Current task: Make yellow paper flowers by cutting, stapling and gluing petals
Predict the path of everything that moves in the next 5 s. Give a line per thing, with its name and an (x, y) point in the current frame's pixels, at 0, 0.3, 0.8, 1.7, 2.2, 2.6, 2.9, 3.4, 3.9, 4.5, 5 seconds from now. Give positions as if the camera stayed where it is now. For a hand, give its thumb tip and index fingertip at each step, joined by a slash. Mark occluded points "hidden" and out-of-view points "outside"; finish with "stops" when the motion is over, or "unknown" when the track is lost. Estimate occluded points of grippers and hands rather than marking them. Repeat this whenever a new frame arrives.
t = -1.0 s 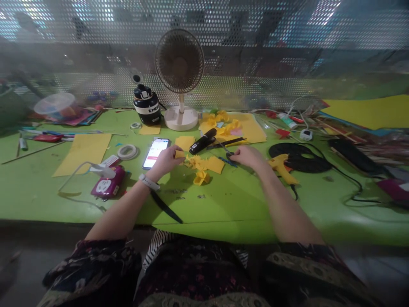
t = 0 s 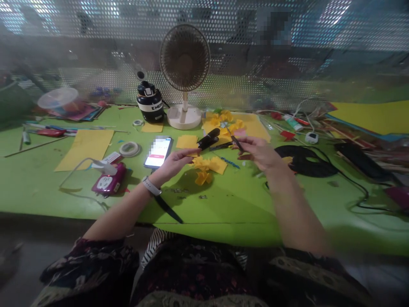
black-handled scissors: (238, 144) (212, 146) (213, 148) (208, 164) (209, 164) (207, 165) stops
left hand: (195, 158)/(201, 150) (195, 155)/(193, 140) (194, 150)/(192, 153) (192, 149)/(190, 148) (192, 149)/(189, 146) (192, 150)/(190, 147) (195, 151)/(191, 153) (194, 152)/(193, 151) (195, 152)/(192, 152) (195, 151)/(190, 153) (192, 148)/(188, 151)
right hand: (233, 143)/(234, 142) (215, 154)/(212, 154) (215, 161)/(212, 158) (203, 173)/(208, 166) (201, 172)/(207, 167) (198, 172)/(205, 167) (198, 172)/(204, 168) (198, 173)/(203, 167) (197, 172)/(205, 168) (197, 171)/(208, 169) (196, 171)/(208, 170)

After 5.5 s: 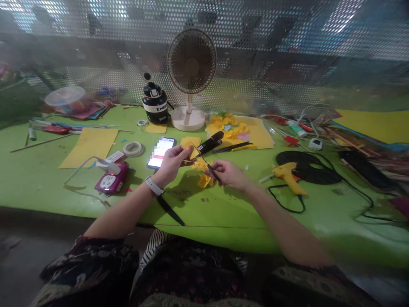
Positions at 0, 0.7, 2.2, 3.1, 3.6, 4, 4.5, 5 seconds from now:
black-handled scissors: (209, 167) (209, 167) (215, 166) (240, 156) stops
thin yellow paper strip: (194, 152) (194, 152) (194, 154) (196, 156) (194, 152) (197, 153) (203, 162) (205, 164)
slim blue quilling tool: hidden hidden hidden (232, 165) (229, 163) (232, 155) (215, 163) (218, 163)
left hand: (194, 147)/(187, 154) (195, 149)/(188, 156) (192, 155)/(193, 148) (197, 156)/(197, 157) (195, 152)/(193, 153) (196, 154)/(193, 154) (200, 157)/(199, 158) (203, 162)/(202, 161)
right hand: (200, 174)/(211, 172) (199, 174)/(212, 173) (209, 164)/(210, 174) (236, 160)/(244, 164) (232, 167)/(232, 165) (231, 161)/(232, 160) (207, 167)/(209, 170) (205, 167)/(210, 172)

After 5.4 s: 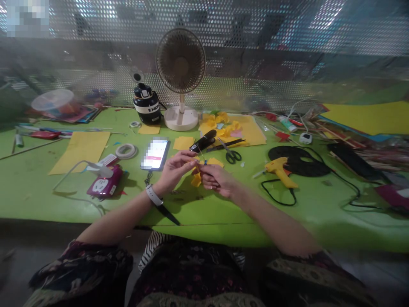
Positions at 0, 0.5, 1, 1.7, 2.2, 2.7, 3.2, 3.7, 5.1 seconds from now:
slim blue quilling tool: (206, 164) (213, 159) (222, 158) (225, 158) (224, 158) (202, 162) (203, 161) (204, 162) (204, 165)
right hand: (195, 165)/(199, 172) (201, 163)/(206, 169) (206, 159)/(213, 164) (211, 158)/(217, 165) (211, 155)/(218, 162) (200, 162)/(204, 171) (201, 163)/(203, 172) (200, 163)/(199, 173) (197, 166)/(195, 168)

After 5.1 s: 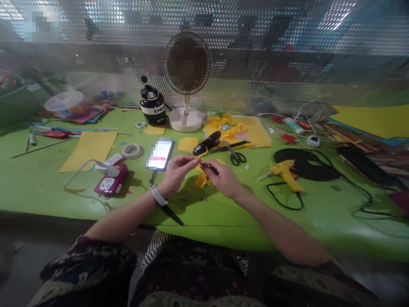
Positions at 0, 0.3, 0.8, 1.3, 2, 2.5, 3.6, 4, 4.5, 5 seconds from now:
thin yellow paper strip: (201, 156) (201, 155) (201, 156) (200, 156) (199, 157) (199, 157) (200, 157) (195, 154) (189, 152) (204, 165)
slim blue quilling tool: (208, 166) (210, 166) (209, 169) (208, 167) (208, 168) (208, 168) (209, 168) (209, 169) (215, 161) (221, 165)
left hand: (199, 162)/(196, 161) (197, 160)/(197, 159) (197, 160)/(196, 159) (195, 158)/(195, 157) (195, 158)/(195, 158) (196, 159)/(194, 158) (196, 159)/(193, 158) (191, 154)/(189, 155) (187, 149)/(185, 153) (201, 166)/(200, 171)
right hand: (201, 167)/(200, 169) (202, 166)/(201, 169) (199, 169)/(200, 168) (202, 167)/(201, 170) (201, 168)/(200, 169) (200, 169)/(199, 168) (201, 169)/(200, 170) (200, 170)/(200, 171) (208, 164)/(210, 167) (207, 167)/(207, 170)

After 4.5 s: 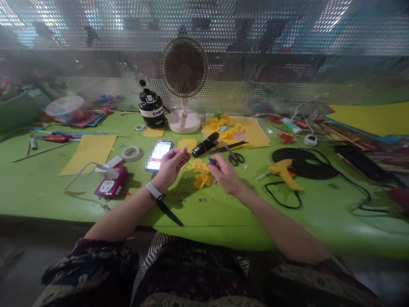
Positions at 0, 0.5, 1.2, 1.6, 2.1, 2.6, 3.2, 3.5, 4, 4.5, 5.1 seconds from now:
thin yellow paper strip: (188, 153) (203, 166) (202, 168) (205, 164) (202, 162) (209, 164) (208, 164) (207, 162) (200, 158) (201, 158) (203, 155)
slim blue quilling tool: (213, 162) (219, 166) (216, 162) (219, 160) (218, 163) (226, 156) (225, 157) (223, 156) (206, 163) stops
left hand: (186, 151)/(183, 155) (199, 167)/(199, 172) (200, 165)/(202, 169) (202, 171)/(202, 165) (200, 169)/(199, 160) (204, 172)/(207, 169) (202, 167)/(204, 170) (201, 166)/(202, 168) (196, 162)/(198, 163) (198, 163)/(200, 163) (199, 164)/(199, 167)
right hand: (206, 165)/(208, 167) (205, 168)/(206, 170) (202, 165)/(207, 167) (205, 162)/(209, 164) (201, 165)/(205, 166) (212, 153)/(221, 158) (211, 154)/(220, 159) (212, 153)/(218, 158) (203, 164)/(206, 173) (205, 163)/(208, 173) (203, 166)/(204, 175)

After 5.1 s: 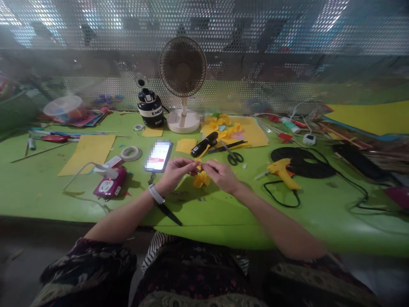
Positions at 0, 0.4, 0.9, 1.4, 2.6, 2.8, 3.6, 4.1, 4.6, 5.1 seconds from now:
right hand: (202, 166)/(203, 174) (202, 166)/(203, 176) (201, 166)/(203, 176) (200, 169)/(197, 166) stops

